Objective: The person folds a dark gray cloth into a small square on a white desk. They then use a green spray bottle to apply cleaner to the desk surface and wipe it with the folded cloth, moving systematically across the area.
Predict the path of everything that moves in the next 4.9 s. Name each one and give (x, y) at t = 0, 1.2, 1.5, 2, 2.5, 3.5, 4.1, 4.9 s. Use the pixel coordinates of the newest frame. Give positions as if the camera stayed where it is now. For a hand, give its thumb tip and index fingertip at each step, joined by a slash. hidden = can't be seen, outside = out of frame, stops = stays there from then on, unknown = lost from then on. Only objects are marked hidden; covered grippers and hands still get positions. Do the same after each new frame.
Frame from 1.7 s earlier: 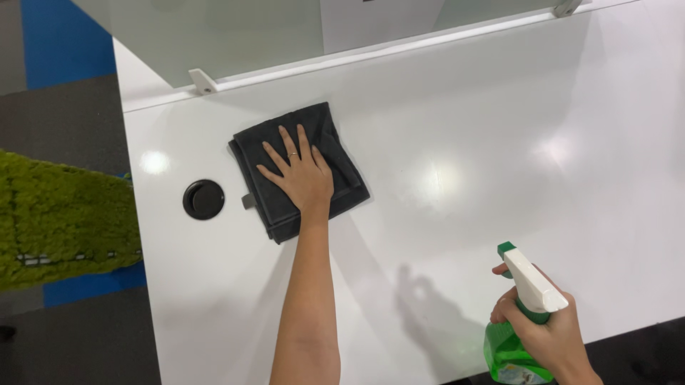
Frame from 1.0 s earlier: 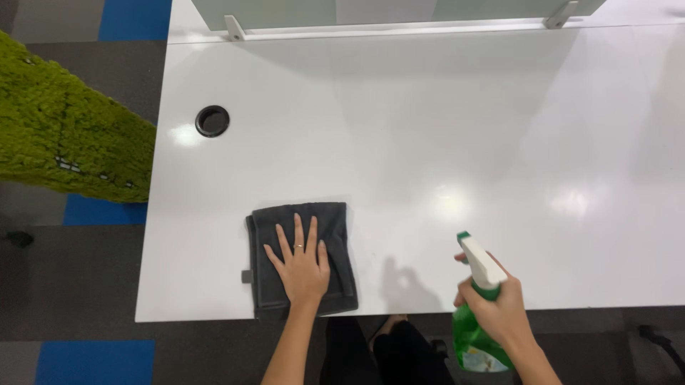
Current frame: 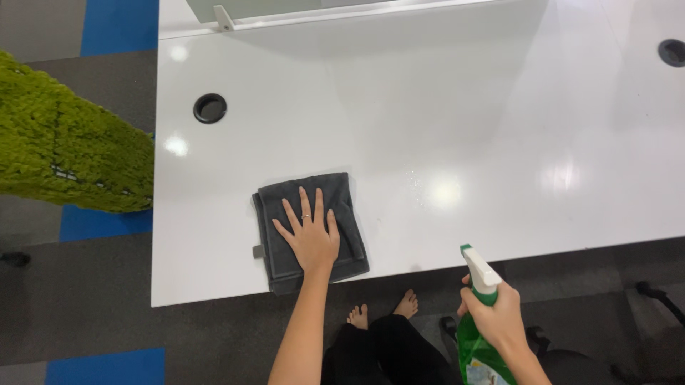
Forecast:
dark gray folded cloth: (310, 231) (389, 221) (378, 187) (370, 160) (375, 220) (364, 162) (352, 89) (351, 201)
green spray bottle: (483, 320) (558, 278) (553, 255) (547, 244) (554, 248) (559, 215) (544, 183) (521, 196)
left hand: (329, 213)/(318, 190) (424, 201)/(402, 176) (409, 166)/(392, 143) (395, 139)/(384, 119) (401, 202)/(389, 180) (389, 139)/(376, 119) (378, 65)/(365, 46) (376, 187)/(367, 164)
right hand: (466, 291)/(464, 281) (535, 257)/(527, 235) (533, 236)/(527, 215) (531, 226)/(526, 204) (537, 232)/(530, 210) (544, 200)/(542, 176) (533, 172)/(537, 148) (501, 195)/(497, 175)

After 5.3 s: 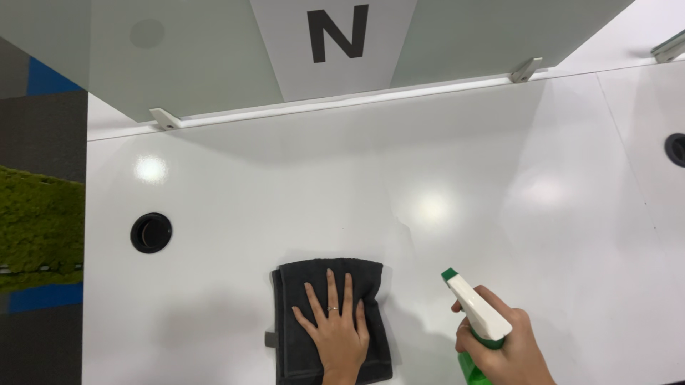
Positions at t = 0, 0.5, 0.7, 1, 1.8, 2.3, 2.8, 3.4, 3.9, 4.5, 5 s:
dark gray folded cloth: (332, 322) (339, 239) (335, 173) (335, 157) (271, 252) (324, 316) (353, 242) (344, 178) (283, 184) (342, 275) (328, 176)
green spray bottle: (482, 334) (508, 331) (519, 326) (532, 323) (504, 359) (506, 361) (503, 337) (495, 322) (477, 329) (489, 332) (501, 332)
left hand: (359, 304)/(347, 277) (368, 215)/(355, 191) (362, 148)/(348, 125) (360, 134)/(350, 113) (300, 230)/(288, 206) (364, 291)/(341, 263) (393, 218)/(368, 191) (372, 154)/(360, 133) (314, 161)/(303, 140) (378, 251)/(361, 225) (361, 153)/(346, 129)
right hand: (460, 328)/(458, 307) (488, 324)/(481, 296) (498, 321)/(490, 292) (511, 320)/(504, 290) (482, 350)/(481, 334) (485, 356)/(474, 325) (483, 332)/(473, 305) (474, 316)/(466, 288) (457, 323)/(448, 296) (468, 323)/(463, 295) (479, 322)/(475, 294)

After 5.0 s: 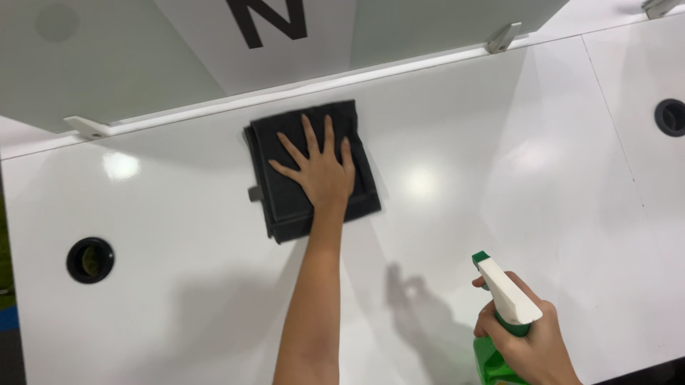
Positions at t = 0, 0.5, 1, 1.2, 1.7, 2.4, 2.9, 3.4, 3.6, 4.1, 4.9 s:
dark gray folded cloth: (312, 170) (310, 157) (321, 312) (331, 343) (337, 350) (326, 319) (303, 222) (285, 160) (293, 178) (412, 281) (360, 151)
green spray bottle: (506, 324) (525, 362) outside outside outside outside (550, 353) (544, 333) (554, 332) (560, 318) (583, 291)
left hand: (346, 143)/(328, 118) (338, 137)/(326, 112) (354, 288)/(339, 260) (369, 321)/(347, 292) (378, 325)/(351, 295) (363, 287)/(335, 260) (339, 191)/(311, 167) (313, 131)/(295, 110) (322, 149)/(303, 127) (453, 261)/(429, 232) (396, 123)/(371, 100)
right hand: (482, 315)/(476, 285) (497, 348)/(494, 318) outside outside outside (534, 380)/(531, 363) (529, 344)/(524, 315) (528, 331)/(525, 302) (534, 328)/(533, 299) (540, 313)/(535, 285) (553, 291)/(555, 264)

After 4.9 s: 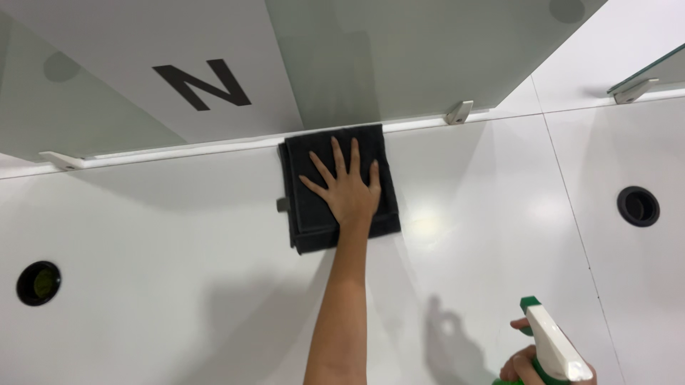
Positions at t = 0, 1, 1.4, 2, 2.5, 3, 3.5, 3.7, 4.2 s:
dark gray folded cloth: (339, 188) (346, 305) (339, 218) (334, 188) (361, 358) (336, 285) (333, 331) outside outside
green spray bottle: (546, 356) (540, 242) (540, 238) (541, 231) (529, 239) (521, 322) outside outside outside
left hand: (375, 165)/(355, 141) (386, 285)/(370, 255) (374, 195)/(358, 169) (367, 171)/(355, 145) (399, 336)/(385, 306) (371, 260)/(354, 234) (366, 313)/(354, 286) (383, 374)/(369, 344) (396, 369)/(383, 338)
right hand: (516, 352)/(522, 323) (541, 223)/(565, 196) (539, 222)/(560, 191) (536, 213)/(565, 185) (525, 217)/(550, 192) (514, 294)/(528, 268) (529, 367)/(542, 338) outside/(542, 359) outside

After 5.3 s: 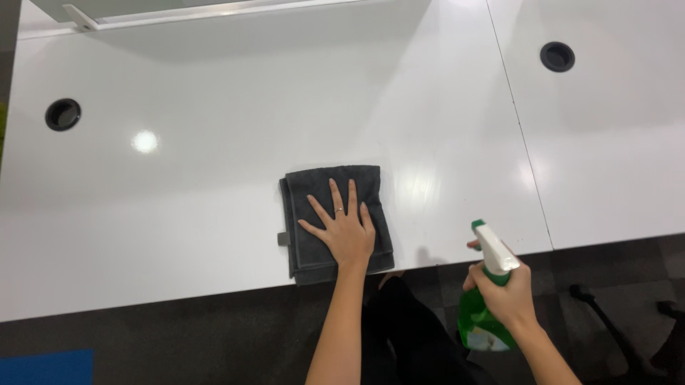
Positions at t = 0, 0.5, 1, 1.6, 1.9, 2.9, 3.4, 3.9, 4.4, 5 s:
dark gray folded cloth: (337, 224) (340, 228) (345, 230) (346, 227) (346, 219) (365, 79) (377, 89) (430, 160) (451, 101) (447, 68)
green spray bottle: (490, 291) (527, 325) (555, 280) (577, 205) (571, 170) (602, 110) (594, 83) (597, 32) (604, 23) (615, 16)
left hand: (362, 205)/(350, 181) (369, 209)/(355, 183) (373, 206)/(359, 183) (371, 199)/(355, 178) (370, 194)/(355, 172) (395, 51)/(379, 31) (407, 70)/(394, 47) (471, 142)/(453, 114) (499, 76)/(475, 49) (487, 48)/(473, 24)
right hand: (473, 268)/(469, 246) (509, 292)/(507, 292) (530, 257)/(522, 239) (554, 182)/(549, 171) (553, 148)/(549, 136) (602, 97)/(613, 73) (592, 67)/(607, 41) (596, 12)/outside (602, 3)/outside outside

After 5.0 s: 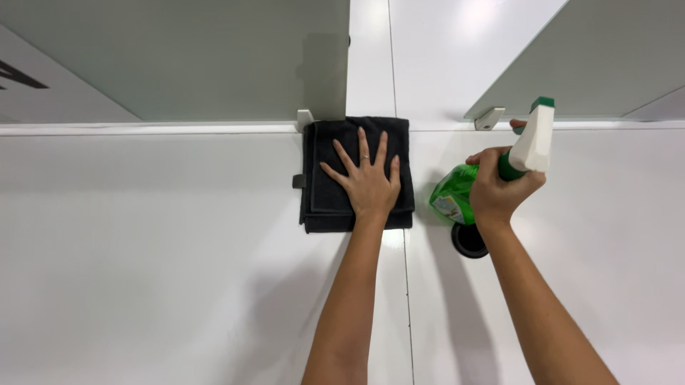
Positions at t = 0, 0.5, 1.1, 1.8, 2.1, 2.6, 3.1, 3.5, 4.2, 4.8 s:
dark gray folded cloth: (356, 174) (352, 288) (330, 178) (340, 257) (358, 317) (370, 344) (378, 248) (369, 220) (269, 333) outside
green spray bottle: (495, 173) (493, 169) (498, 165) (498, 170) (508, 224) (520, 288) (521, 291) (527, 294) (522, 289) (529, 339)
left hand: (396, 160)/(383, 133) (395, 272)/(384, 241) (368, 156)/(353, 129) (381, 241)/(369, 213) (398, 301)/(385, 271) (427, 325)/(396, 289) (427, 232)/(403, 201) (406, 207)/(396, 181) (313, 313)/(302, 286) outside/(410, 366)
right hand: (492, 147)/(491, 149) (490, 145)/(500, 125) (493, 140)/(490, 150) (492, 148)/(505, 125) (505, 202)/(522, 179) (518, 270)/(535, 246) (520, 272)/(541, 251) (525, 275)/(548, 255) (523, 272)/(546, 254) (525, 322)/(545, 302)

